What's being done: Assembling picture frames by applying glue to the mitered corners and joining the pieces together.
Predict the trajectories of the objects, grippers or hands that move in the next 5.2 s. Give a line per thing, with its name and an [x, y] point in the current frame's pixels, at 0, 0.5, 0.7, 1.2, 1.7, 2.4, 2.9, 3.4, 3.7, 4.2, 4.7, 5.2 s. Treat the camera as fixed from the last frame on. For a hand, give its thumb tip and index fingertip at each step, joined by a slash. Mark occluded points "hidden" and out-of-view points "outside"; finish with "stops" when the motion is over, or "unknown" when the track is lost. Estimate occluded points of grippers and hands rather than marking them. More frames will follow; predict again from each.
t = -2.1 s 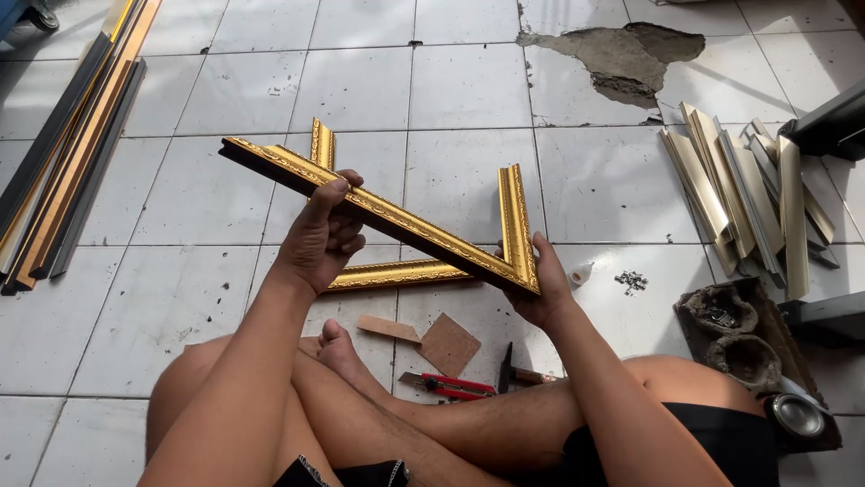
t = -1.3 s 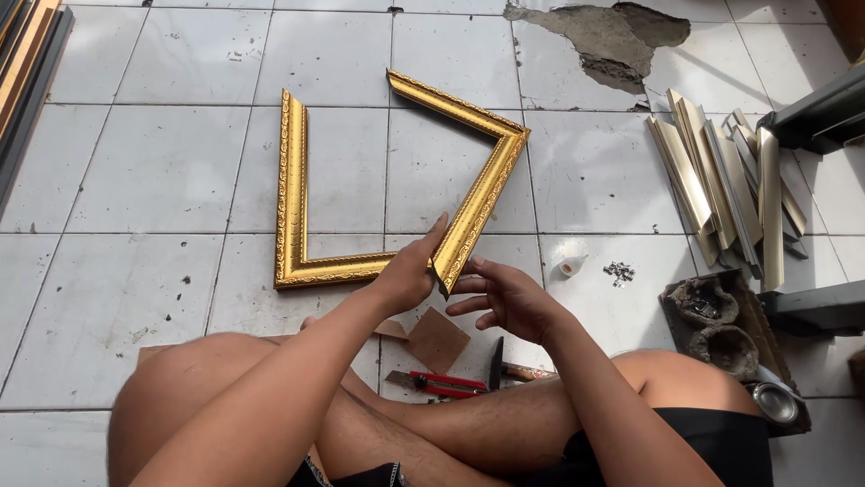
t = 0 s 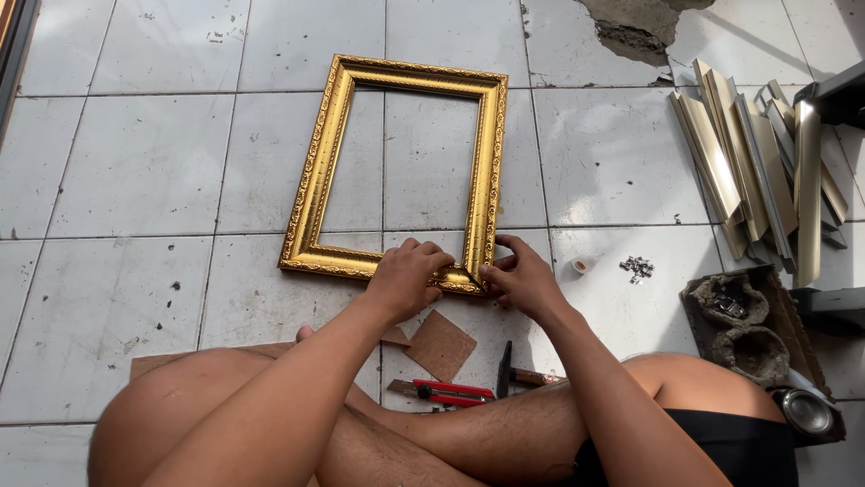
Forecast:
left hand: [435, 295]/[448, 262] [437, 294]/[449, 265] [441, 294]/[451, 263] [448, 289]/[453, 261] [448, 288]/[453, 262] [449, 290]/[452, 262] [449, 290]/[453, 262] [450, 290]/[454, 261] [450, 289]/[454, 261] [451, 289]/[460, 253] [461, 279]/[488, 256] [463, 284]/[486, 256]
right hand: [479, 270]/[497, 241] [479, 271]/[493, 254] [483, 270]/[498, 269] [477, 264]/[496, 287] [485, 255]/[495, 284] [487, 256]/[497, 284] [482, 259]/[496, 287] [481, 259]/[496, 284] [481, 257]/[496, 284] [488, 260]/[495, 289] stops

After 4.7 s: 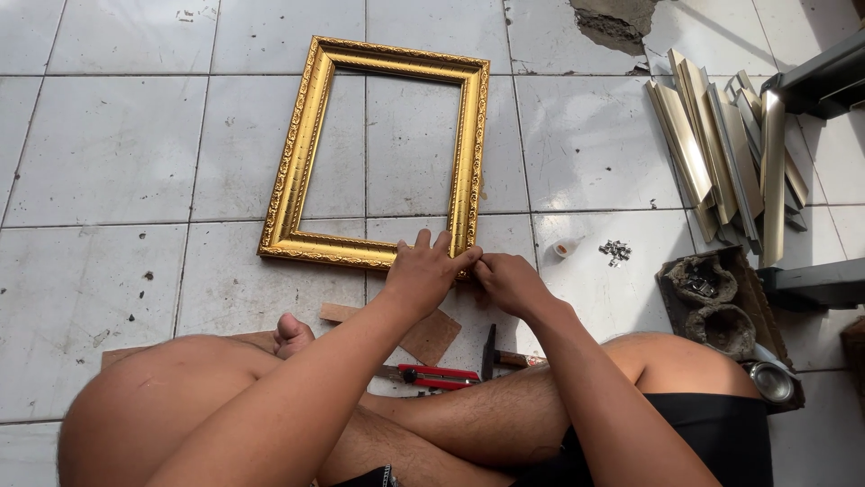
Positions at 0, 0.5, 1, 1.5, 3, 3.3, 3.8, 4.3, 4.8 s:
small white glue bottle: [565, 248] [565, 248] [565, 248] [565, 248] [524, 260] [495, 286] [492, 285] [491, 282] [491, 277]
right hand: [479, 265]/[480, 282] [477, 265]/[478, 282] [476, 267]/[474, 293] [651, 188]/[623, 220] [519, 275]/[523, 269] [494, 297]/[500, 287] [492, 298]/[499, 291] [489, 293]/[498, 287] [489, 289]/[495, 281]

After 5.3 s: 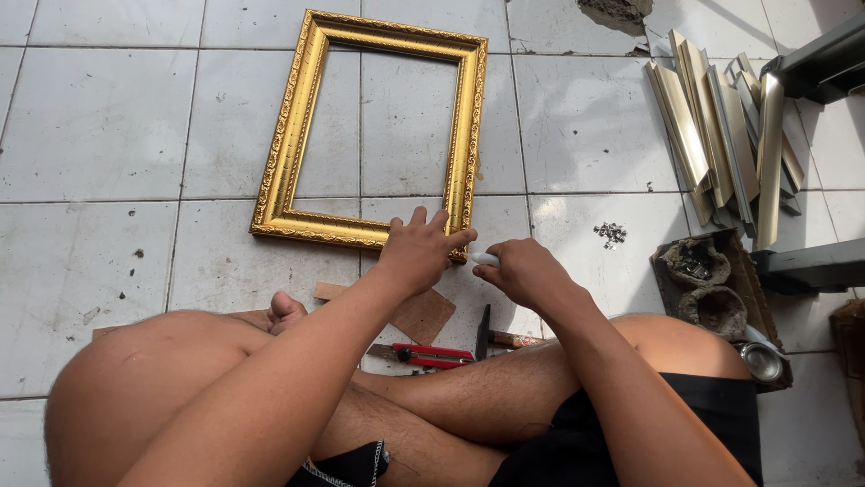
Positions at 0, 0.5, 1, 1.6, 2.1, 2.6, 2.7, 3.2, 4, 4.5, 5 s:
small white glue bottle: [485, 258] [485, 259] [486, 259] [549, 208] [553, 220] stops
small dark stick: [524, 261] [524, 261] [524, 261] [524, 261] [524, 261] [517, 254] [501, 262] [468, 250] [466, 257] [466, 256] [527, 266]
right hand: [482, 272]/[489, 266] [482, 273]/[491, 266] [482, 272]/[491, 265] [540, 218]/[547, 207] [566, 237]/[584, 218] [512, 267]/[517, 262] [499, 268]/[504, 260] [473, 253]/[478, 249] [473, 256]/[499, 253] [475, 256]/[498, 250] [463, 307]/[485, 296]

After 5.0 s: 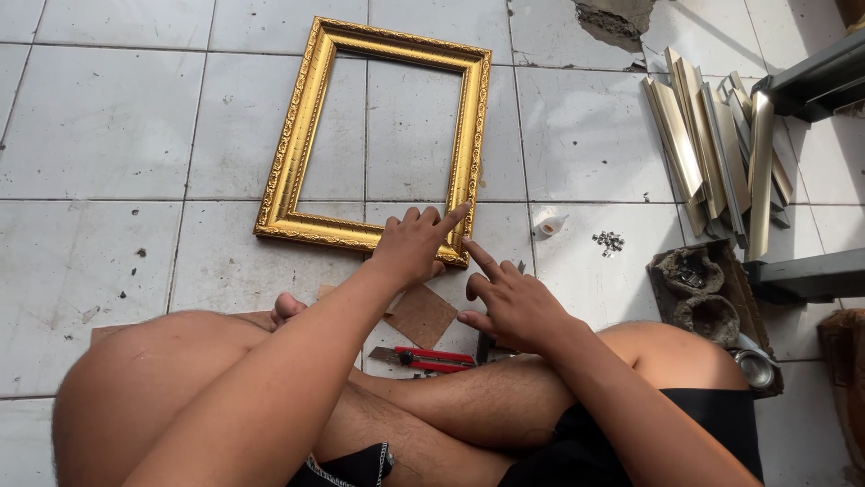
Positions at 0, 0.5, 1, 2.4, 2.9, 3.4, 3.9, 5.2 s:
L-shaped gold frame half: [470, 130] [470, 127] [468, 127] [467, 122] [465, 120] [467, 114] [471, 111] [397, 192]
L-shaped gold frame half: [292, 149] [290, 148] [289, 148] [289, 142] [285, 141] [290, 134] [297, 113] [329, 47]
left hand: [438, 265]/[464, 206] [430, 262]/[449, 206] [430, 263]/[447, 209] [430, 261]/[422, 208] [430, 261]/[420, 207] [454, 242]/[423, 221] [446, 231]/[420, 228] [403, 201]/[368, 185]
right hand: [459, 306]/[480, 296] [455, 277]/[469, 255] [474, 254]/[477, 242] [486, 241]/[494, 258] [483, 241]/[491, 258] [484, 243]/[491, 260] [486, 248]/[491, 264] [487, 250]/[493, 264]

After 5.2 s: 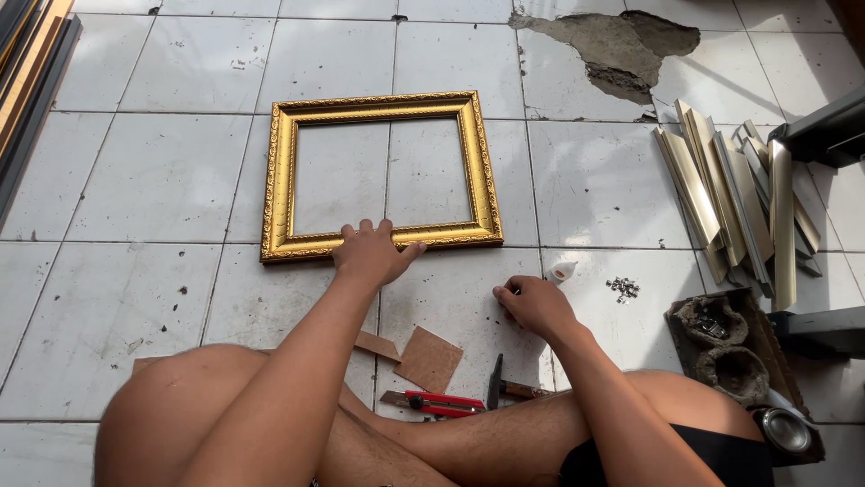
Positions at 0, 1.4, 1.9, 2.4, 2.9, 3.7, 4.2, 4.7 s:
L-shaped gold frame half: [412, 237] [325, 196] [321, 185] [325, 196] [321, 199] [322, 196] [325, 194] [332, 197]
L-shaped gold frame half: [351, 110] [477, 146] [487, 176] stops
left hand: [418, 246]/[385, 230] [362, 264]/[379, 235] [436, 299]/[434, 265] [454, 307]/[446, 277] [454, 304]/[444, 276] [452, 303]/[452, 273] [466, 304]/[449, 274] [473, 305]/[502, 244]
right hand: [500, 293]/[507, 307] [504, 293]/[507, 304] [516, 288]/[523, 297] [474, 283]/[492, 302] [473, 283]/[494, 302] [473, 282]/[495, 302] [480, 275]/[496, 303] [479, 283]/[503, 301]

